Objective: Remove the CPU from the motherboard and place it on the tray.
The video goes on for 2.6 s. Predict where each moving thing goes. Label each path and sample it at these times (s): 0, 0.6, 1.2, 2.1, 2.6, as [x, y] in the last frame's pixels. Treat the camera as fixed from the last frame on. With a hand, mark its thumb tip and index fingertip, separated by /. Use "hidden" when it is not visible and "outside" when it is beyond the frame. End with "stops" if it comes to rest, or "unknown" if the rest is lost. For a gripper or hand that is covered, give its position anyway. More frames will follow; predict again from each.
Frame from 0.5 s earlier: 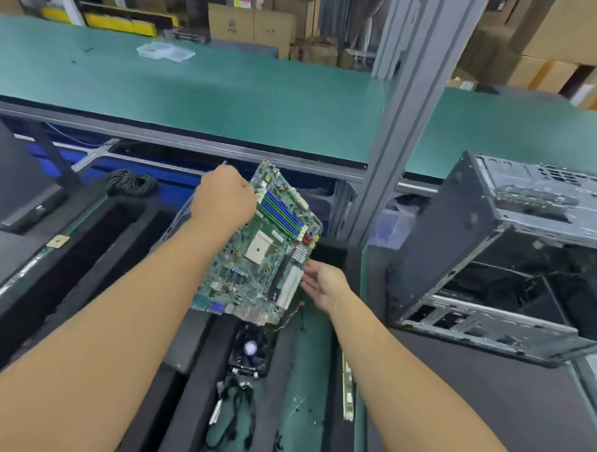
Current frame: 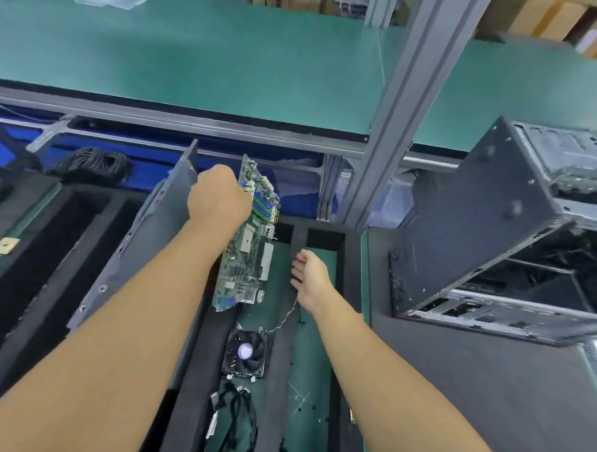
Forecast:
green motherboard: [247, 239] [252, 266] [242, 260] [237, 264] [237, 264]
left hand: [233, 193]/[231, 201] [235, 223]/[231, 221] [228, 216]/[218, 220] [207, 230]/[216, 219] [206, 232]/[213, 219]
right hand: [298, 254]/[292, 258] [253, 292]/[251, 287] [229, 316]/[232, 289] [254, 267]/[263, 258] [258, 272]/[252, 266]

